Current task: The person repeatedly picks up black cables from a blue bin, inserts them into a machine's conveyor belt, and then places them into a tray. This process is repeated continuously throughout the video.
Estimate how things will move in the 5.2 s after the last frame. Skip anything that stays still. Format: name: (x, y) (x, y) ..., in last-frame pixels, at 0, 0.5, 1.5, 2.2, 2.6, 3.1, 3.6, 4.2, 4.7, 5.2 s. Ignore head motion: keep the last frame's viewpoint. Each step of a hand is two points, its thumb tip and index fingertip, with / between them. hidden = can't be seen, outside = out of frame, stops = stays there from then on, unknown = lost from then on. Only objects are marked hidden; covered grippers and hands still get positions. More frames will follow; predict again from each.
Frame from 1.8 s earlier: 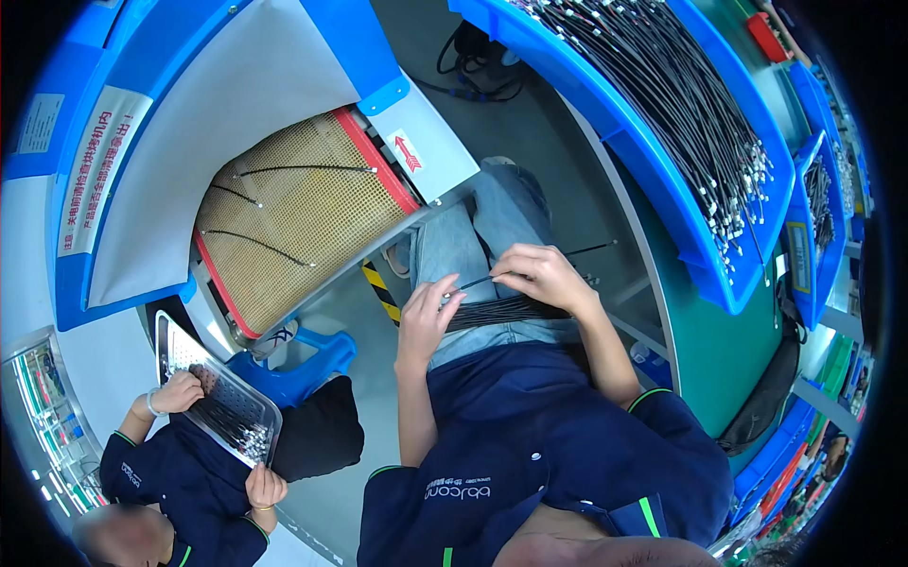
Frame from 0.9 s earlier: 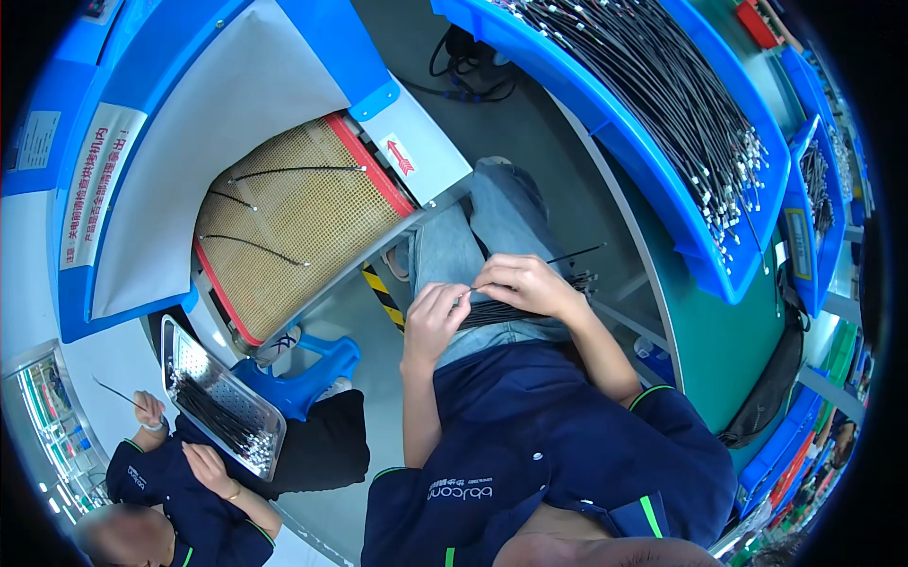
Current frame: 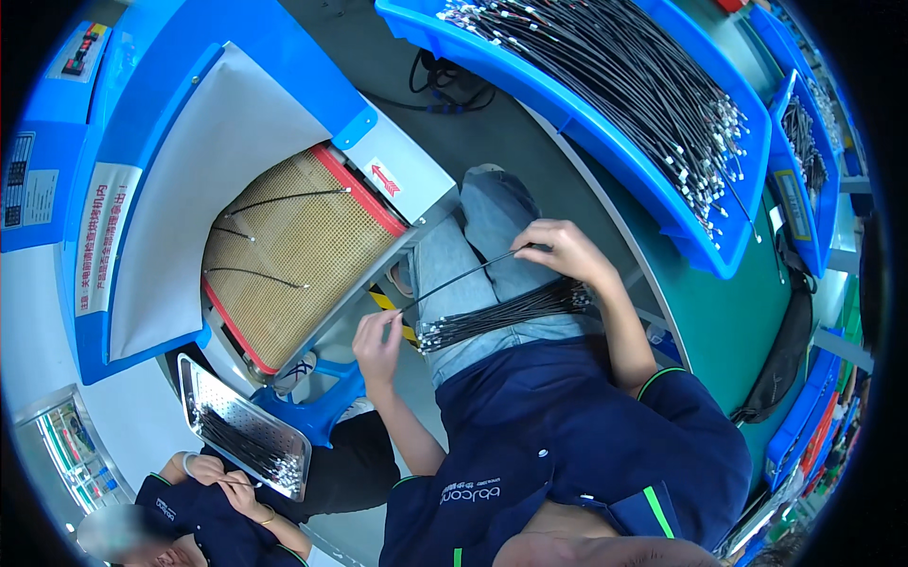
black cable with white connectors: (463, 275) (460, 277) (451, 287) (341, 267) (299, 244) (303, 220) stops
black cable with white connectors: hidden hidden hidden hidden hidden hidden hidden (510, 283) (530, 269) (537, 266)
left hand: (398, 317)/(394, 314) (381, 324)/(377, 322) (368, 335)/(363, 332) (291, 285)/(289, 283) (263, 249)/(259, 247) (266, 267)/(257, 257) (428, 317)/(426, 304) (433, 318)/(432, 306) (456, 308)/(452, 300) (456, 306)/(454, 299)
right hand: (519, 259)/(515, 249) (522, 258)/(520, 249) (532, 256)/(533, 250) (446, 238)/(448, 231) (392, 230)/(392, 221) (467, 270)/(466, 259) (514, 306)/(513, 296) (515, 286)/(513, 280) (488, 296)/(479, 288) (490, 297)/(485, 288)

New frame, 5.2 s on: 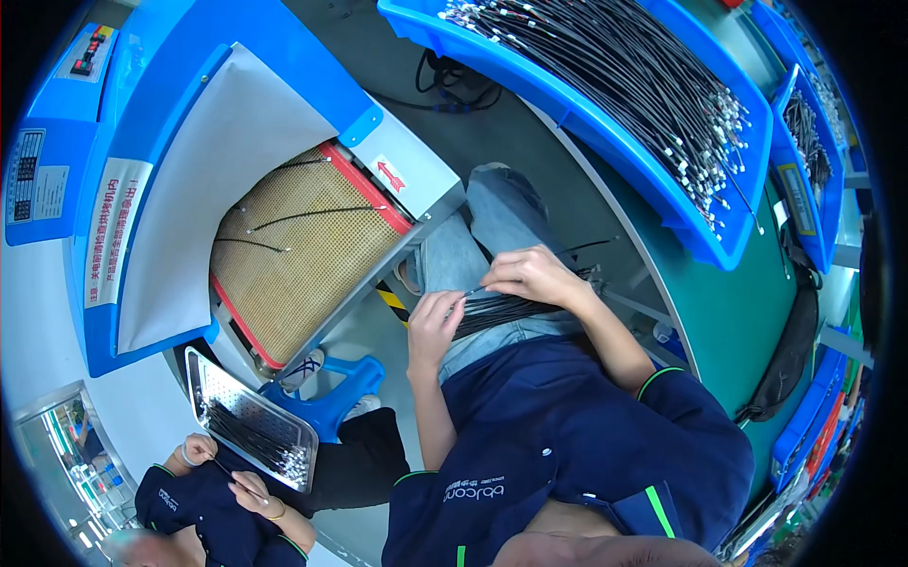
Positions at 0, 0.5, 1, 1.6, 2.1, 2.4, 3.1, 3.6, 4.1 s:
black cable with white connectors: (542, 261) (545, 259) (533, 265) (485, 263) (453, 260) (450, 270) (436, 282) (432, 288) (422, 289)
left hand: (461, 301)/(459, 294) (464, 298)/(462, 290) (462, 297)/(460, 291) (410, 303)/(407, 298) (372, 317)/(368, 314) (366, 320)/(362, 318) (358, 330)/(353, 327) (356, 334)/(351, 331) (349, 335)/(344, 333)
right hand: (495, 291)/(490, 283) (495, 288)/(489, 283) (488, 289)/(484, 282) (506, 259)/(505, 252) (527, 239)/(524, 230) (529, 240)/(528, 232) (523, 251)/(525, 242) (519, 257)/(522, 249) (511, 260)/(515, 252)

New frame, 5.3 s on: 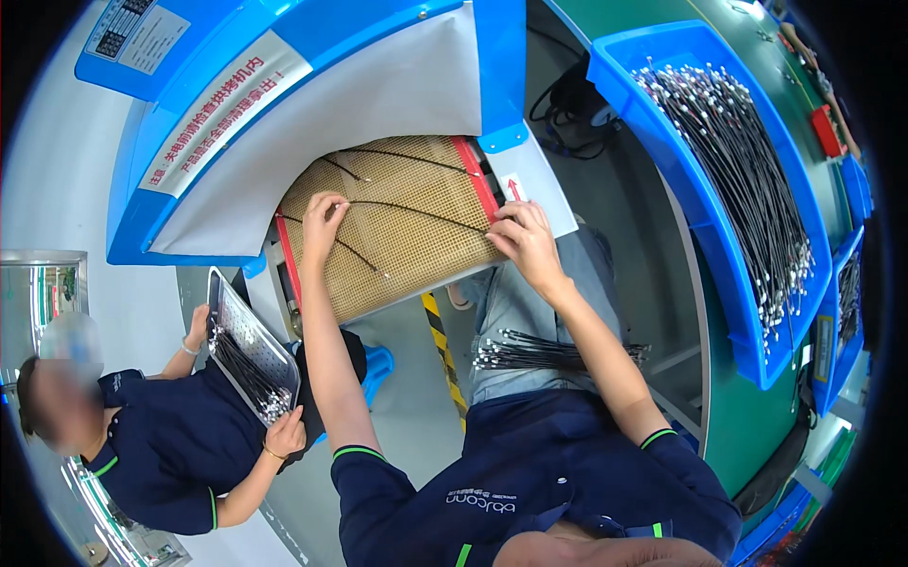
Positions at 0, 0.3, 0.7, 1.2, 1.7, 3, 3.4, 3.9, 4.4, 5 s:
black cable with white connectors: (420, 211) (413, 205) (450, 210) stops
black cable with white connectors: hidden hidden hidden hidden (587, 337) (602, 316) (602, 314) (598, 318) (591, 319) (587, 324)
left hand: (347, 206)/(343, 203) (348, 202)/(343, 193) (396, 269)/(388, 252) (497, 337)/(499, 323) (511, 338)/(513, 330) (516, 327)/(517, 320) (518, 329)/(520, 323) stops
right hand: (493, 239)/(498, 231) (490, 238)/(494, 230) (551, 316)/(552, 309) (565, 344)/(568, 337) (563, 341)/(562, 332) (568, 330)/(565, 321) (566, 328)/(566, 321) (562, 329)/(562, 321) stops

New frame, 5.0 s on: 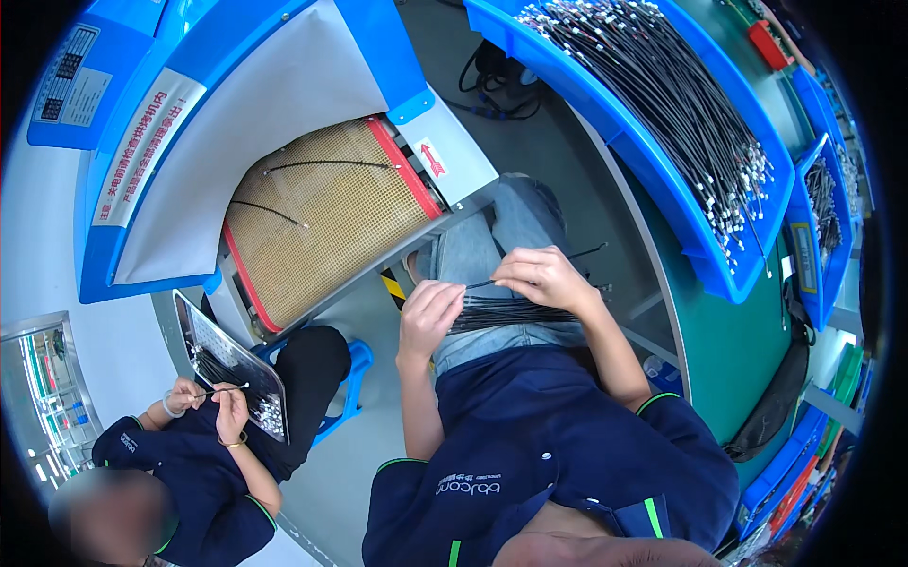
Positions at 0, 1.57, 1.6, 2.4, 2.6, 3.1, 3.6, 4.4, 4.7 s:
black cable with white connectors: (529, 271) (436, 270) (436, 270) (438, 272) (436, 272) (398, 245) (324, 199) (338, 159) (338, 159)
left hand: (458, 294)/(459, 288) (420, 276)/(422, 269) (419, 276)/(421, 269) (424, 278)/(425, 269) (426, 276)/(428, 269) (396, 239)/(398, 233) (331, 184)/(334, 188) (333, 185)/(344, 184) (410, 271)/(417, 264)
right hand: (501, 285)/(498, 277) (520, 263)/(521, 254) (520, 263)/(522, 254) (526, 270)/(528, 263) (528, 270)/(530, 262) (544, 275)/(546, 258) (541, 283)/(543, 275) (528, 295)/(528, 285) (522, 306)/(525, 296)

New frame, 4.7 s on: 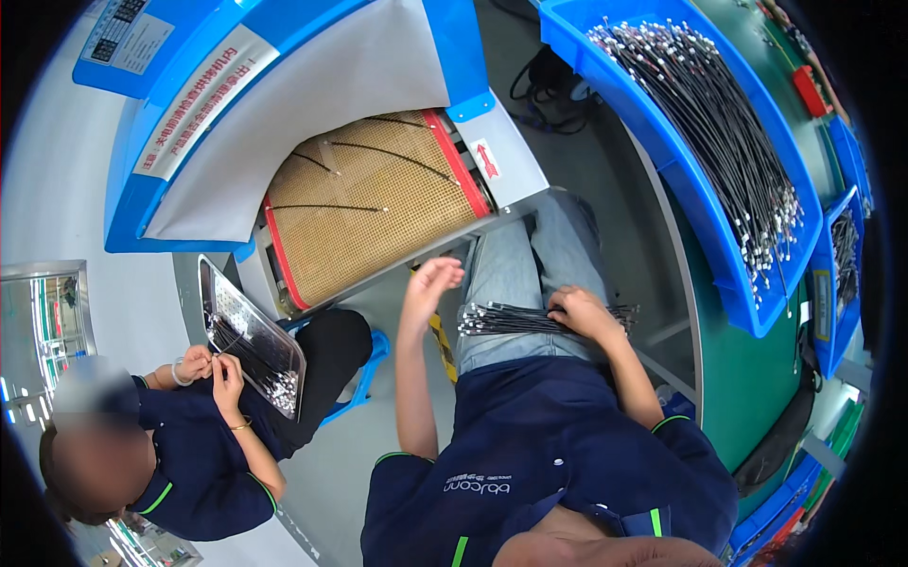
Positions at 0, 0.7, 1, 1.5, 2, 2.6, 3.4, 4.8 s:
black cable with white connectors: hidden (560, 300) (563, 295) (575, 296) (580, 286) (583, 286) (574, 290) (523, 270)
left hand: (448, 267)/(456, 262) (487, 301)/(485, 285) (488, 305)/(483, 293) (502, 308)/(499, 301) (498, 303)/(496, 297) (501, 303)/(500, 291) (494, 303)/(495, 296) (432, 297)/(430, 293)
right hand: (550, 317)/(555, 308) (556, 303)/(560, 300) (555, 295)/(557, 292) (529, 308)/(524, 294) (537, 299)/(532, 291) (534, 301)/(526, 291) (533, 299)/(526, 291) (578, 275)/(581, 267)

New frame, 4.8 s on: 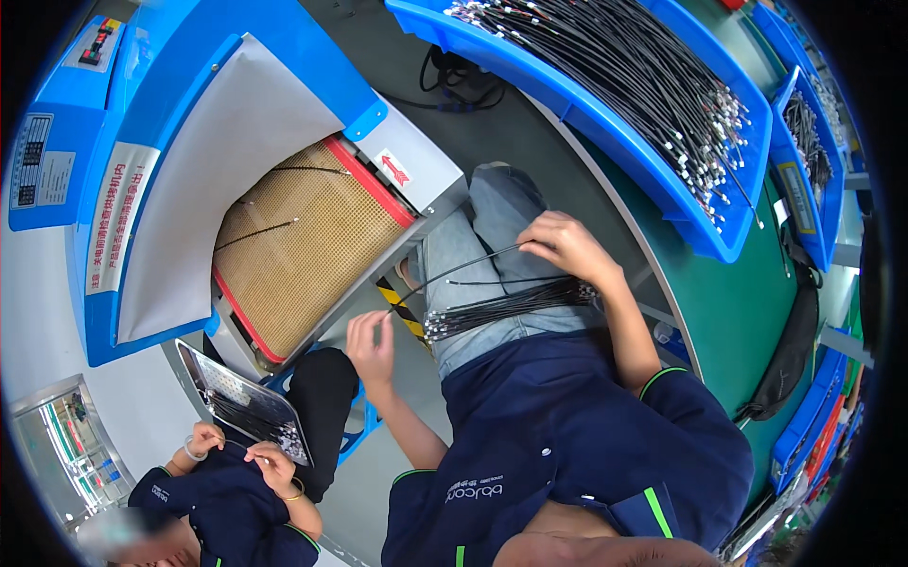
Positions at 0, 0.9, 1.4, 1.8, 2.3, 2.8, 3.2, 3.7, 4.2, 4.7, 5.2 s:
black cable with white connectors: (463, 265) (448, 277) (446, 283) (452, 282) (448, 283) (352, 245) (320, 223) stops
black cable with white connectors: (518, 281) (518, 281) (518, 281) (518, 281) (518, 281) (518, 281) (518, 281) (516, 279) (516, 278) (524, 265) (524, 252)
left hand: (387, 317)/(383, 314) (371, 330)/(366, 329) (366, 333)/(362, 332) (372, 339)/(369, 337) (373, 336)/(369, 335) (296, 281)/(292, 280) (274, 247)/(270, 244) (344, 279)/(340, 268) (444, 296)/(437, 273) (448, 299)/(447, 291) (445, 295)/(440, 289)
right hand: (522, 251)/(523, 243) (529, 249)/(532, 241) (531, 255)/(534, 247) (532, 252)/(534, 245) (532, 253)/(537, 246) (447, 227)/(452, 220) (398, 219)/(402, 208) (494, 268)/(496, 259) (504, 284)/(505, 278) (495, 285)/(488, 272) (483, 281)/(479, 274)

